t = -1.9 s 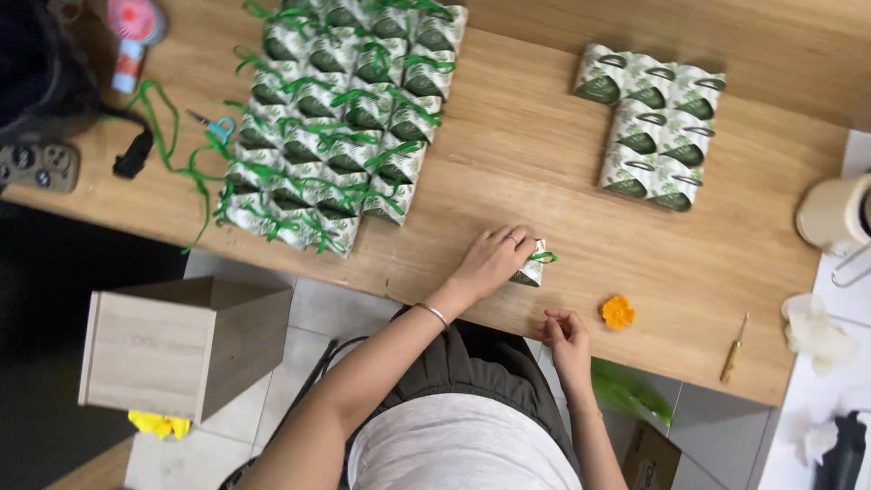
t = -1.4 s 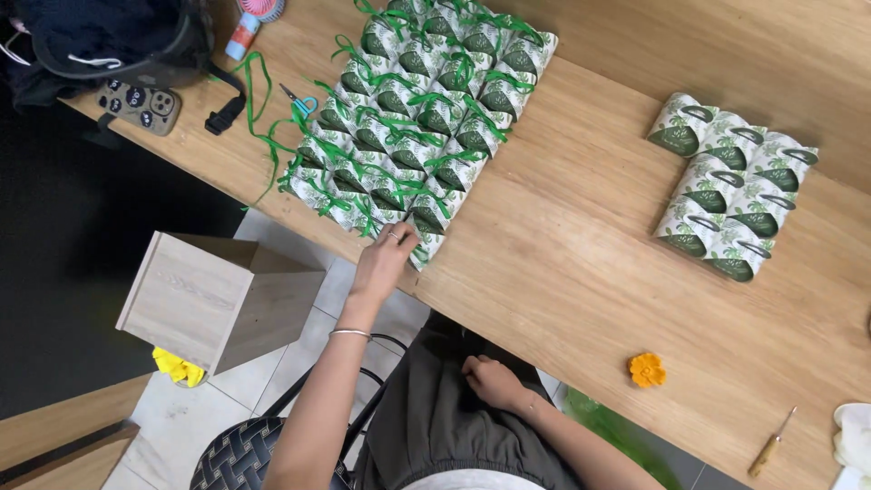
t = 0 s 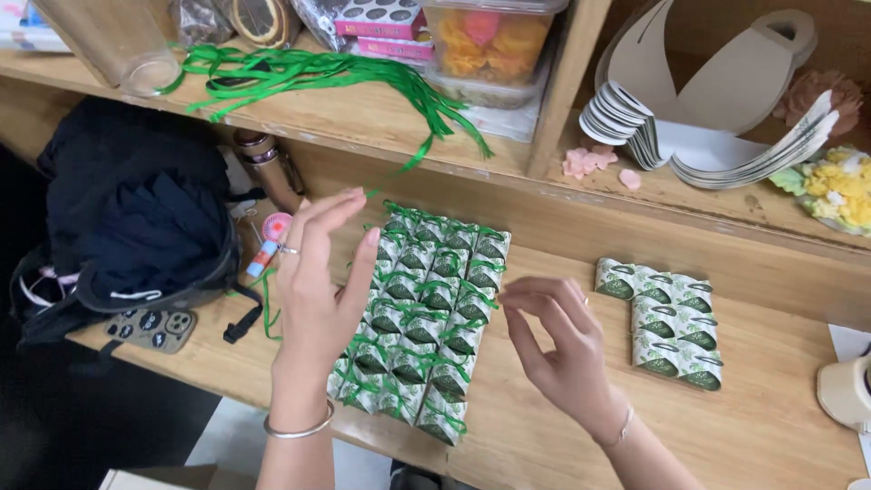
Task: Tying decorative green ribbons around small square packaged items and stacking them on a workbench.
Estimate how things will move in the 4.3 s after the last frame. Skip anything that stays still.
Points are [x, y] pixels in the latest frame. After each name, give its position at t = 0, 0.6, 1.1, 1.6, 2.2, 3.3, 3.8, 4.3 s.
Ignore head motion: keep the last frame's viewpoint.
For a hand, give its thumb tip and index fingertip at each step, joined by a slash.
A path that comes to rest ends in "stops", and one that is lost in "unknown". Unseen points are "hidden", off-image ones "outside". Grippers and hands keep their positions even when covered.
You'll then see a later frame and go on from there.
small green and white leaf-print box: [616, 279] [616, 279] [616, 279] [616, 279] [616, 279] [583, 398] [576, 423] [572, 413]
thin green ribbon: hidden hidden [628, 281] outside outside [833, 453] [571, 385] [574, 390]
left hand: [371, 233]/[350, 200] [419, 109]/[422, 90] [423, 113]/[421, 92] unknown
right hand: [510, 312]/[508, 299] [464, 197]/[453, 186] [854, 428]/[837, 429] outside outside [729, 438]/[729, 441] [579, 440]/[572, 434] [565, 439]/[565, 428]

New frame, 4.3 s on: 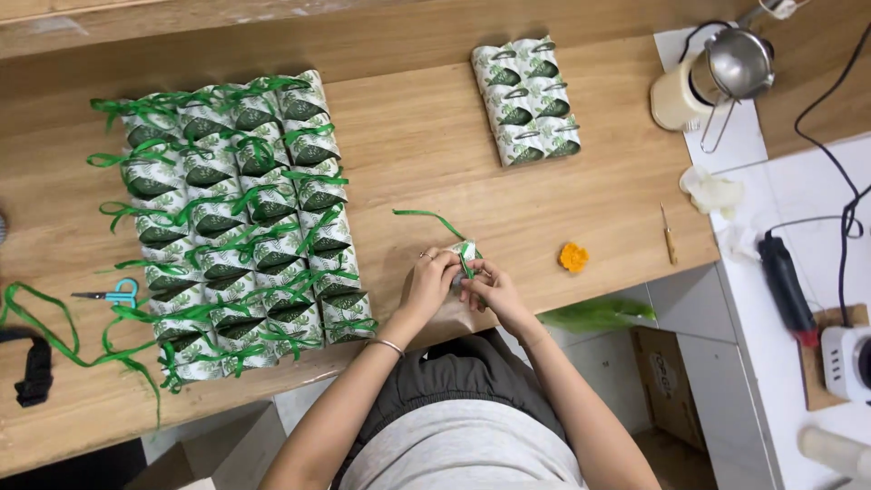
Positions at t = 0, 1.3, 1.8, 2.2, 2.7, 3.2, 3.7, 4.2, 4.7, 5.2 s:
small green and white leaf-print box: [463, 260] [457, 269] [457, 265] [455, 267] [461, 269] [463, 265] [464, 263] [471, 269] [498, 278] [498, 271]
thin green ribbon: [456, 234] [468, 240] [456, 239] [456, 243] [462, 247] [465, 248] [468, 246] [465, 270] [499, 278] [503, 263]
left hand: [456, 266]/[455, 259] [451, 268]/[450, 266] [452, 271]/[449, 268] [458, 272]/[450, 278] [458, 275]/[454, 278] [457, 273]/[451, 271] [457, 263]/[454, 267] [395, 244]/[400, 249] [436, 248]/[420, 227] [492, 238]/[489, 226]
right hand: [466, 282]/[463, 271] [475, 270]/[474, 268] [462, 279]/[456, 272] [463, 281]/[458, 275] [468, 281]/[468, 277] [469, 273]/[465, 273] [470, 281]/[464, 273] [516, 288]/[518, 292] [567, 262]/[572, 274] [542, 241]/[534, 230]

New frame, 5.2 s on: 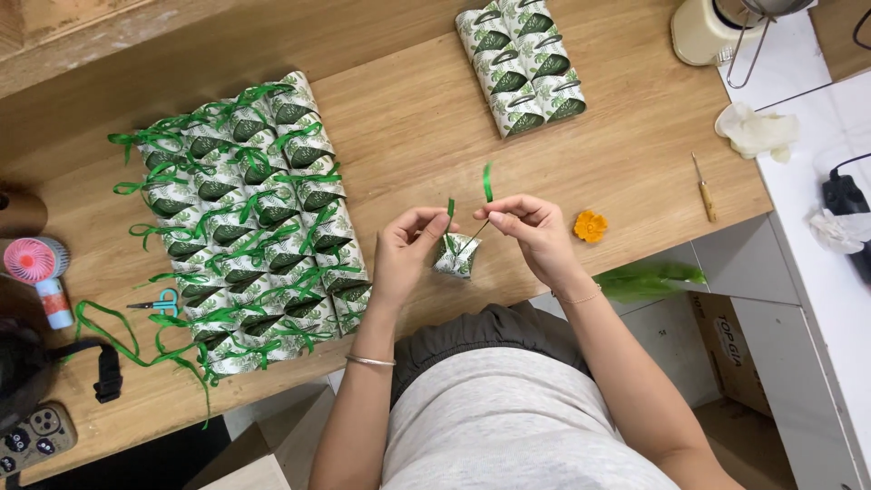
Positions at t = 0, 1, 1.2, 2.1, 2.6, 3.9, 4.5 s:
small green and white leaf-print box: [456, 255] [460, 249] [456, 247] [443, 238] [443, 244] [461, 238] [466, 247]
thin green ribbon: [460, 246] [463, 212] [459, 215] [443, 235] [442, 244] [461, 240] [465, 225]
left hand: [445, 222]/[445, 210] [471, 223]/[467, 226] [469, 225]/[459, 225] [407, 222]/[410, 228] [327, 234]/[320, 243] [434, 255]/[430, 264] [459, 234]/[462, 225]
right hand: [497, 220]/[489, 210] [477, 232]/[473, 208] [476, 228]/[477, 218] [499, 263]/[497, 267] [565, 246]/[569, 251] [491, 240]/[498, 238] [479, 225]/[472, 223]

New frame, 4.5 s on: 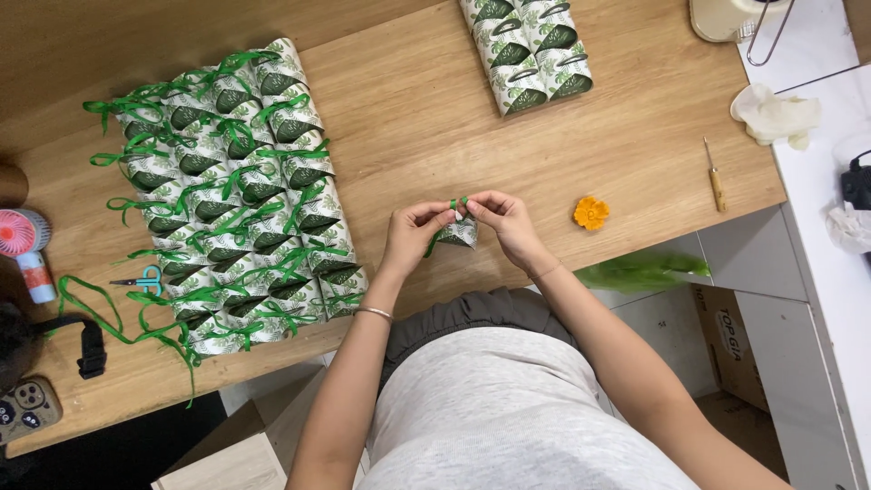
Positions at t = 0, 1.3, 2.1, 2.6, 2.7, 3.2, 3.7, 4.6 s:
thin green ribbon: [457, 206] [449, 219] [457, 211] [452, 215] [451, 217] [453, 220] [472, 221] hidden
left hand: [450, 215]/[454, 206] [452, 214]/[448, 216] [445, 210]/[452, 216] [440, 215]/[442, 217] [436, 214]/[435, 219] [428, 223]/[432, 219] [471, 231]/[459, 209] [336, 50]/[328, 40]
right hand: [472, 206]/[464, 204] [462, 217]/[460, 210] [468, 216]/[468, 221] [482, 211]/[479, 215] [488, 212]/[486, 217] [490, 216]/[500, 217] [510, 211]/[507, 215] [509, 205]/[508, 210]

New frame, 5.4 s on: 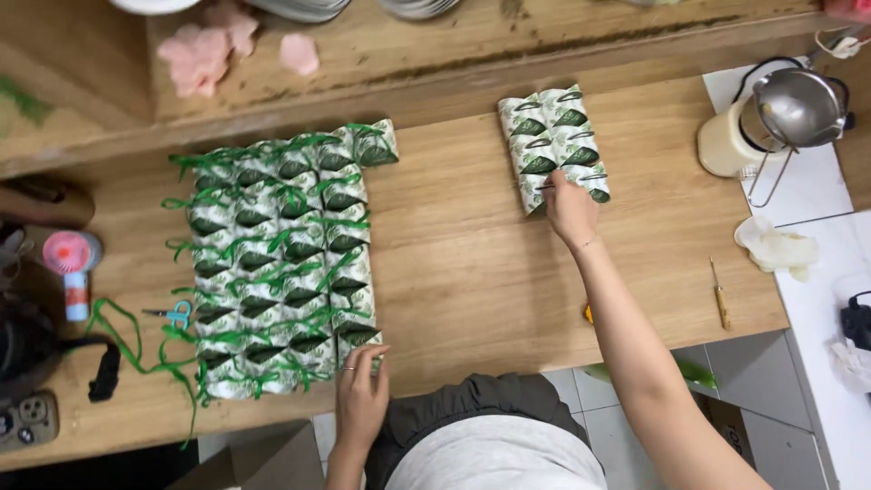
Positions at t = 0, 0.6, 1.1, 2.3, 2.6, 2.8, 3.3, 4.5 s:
small green and white leaf-print box: [540, 193] [428, 313] [429, 332] [445, 298] [445, 298] [445, 298] [464, 294] [486, 286]
thin green ribbon: hidden hidden hidden [157, 343] [293, 400] [349, 397] [551, 381] [500, 316]
left hand: [383, 362]/[382, 349] [402, 404]/[406, 394] [274, 395]/[256, 373] [178, 417]/[174, 404] [262, 411]/[258, 405] [325, 396]/[323, 387] [452, 308]/[450, 295] [484, 290]/[475, 289]
right hand: [546, 192]/[550, 181] [433, 314]/[436, 310] [422, 343]/[416, 329] [211, 421]/[145, 384] [305, 411]/[305, 383] [366, 403]/[365, 398] [586, 352]/[587, 356] [502, 294]/[494, 293]

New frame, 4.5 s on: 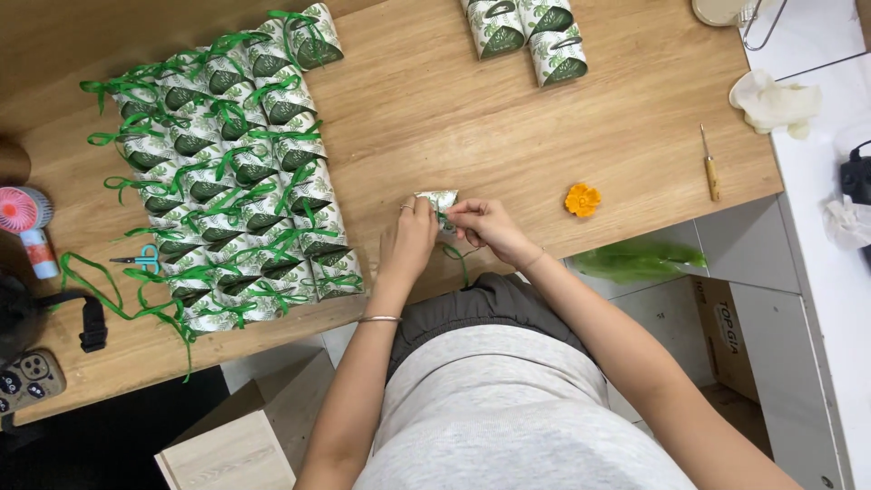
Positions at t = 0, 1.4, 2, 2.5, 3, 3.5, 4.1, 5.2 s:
thin green ribbon: [452, 238] [436, 180] [437, 185] [438, 192] [433, 191] [429, 204] [431, 208] [425, 214]
left hand: [431, 214]/[422, 214] [420, 194]/[424, 190] [436, 194]/[440, 192] [436, 195]/[431, 190] [420, 191]/[429, 196] [326, 207]/[320, 218] [329, 228]/[324, 227] [409, 209]/[414, 216]
right hand: [454, 216]/[447, 216] [463, 180]/[449, 187] [443, 206]/[442, 201] [449, 199]/[445, 192] [448, 198]/[447, 200] [528, 194]/[528, 205] [545, 182]/[554, 186] [451, 211]/[451, 214]

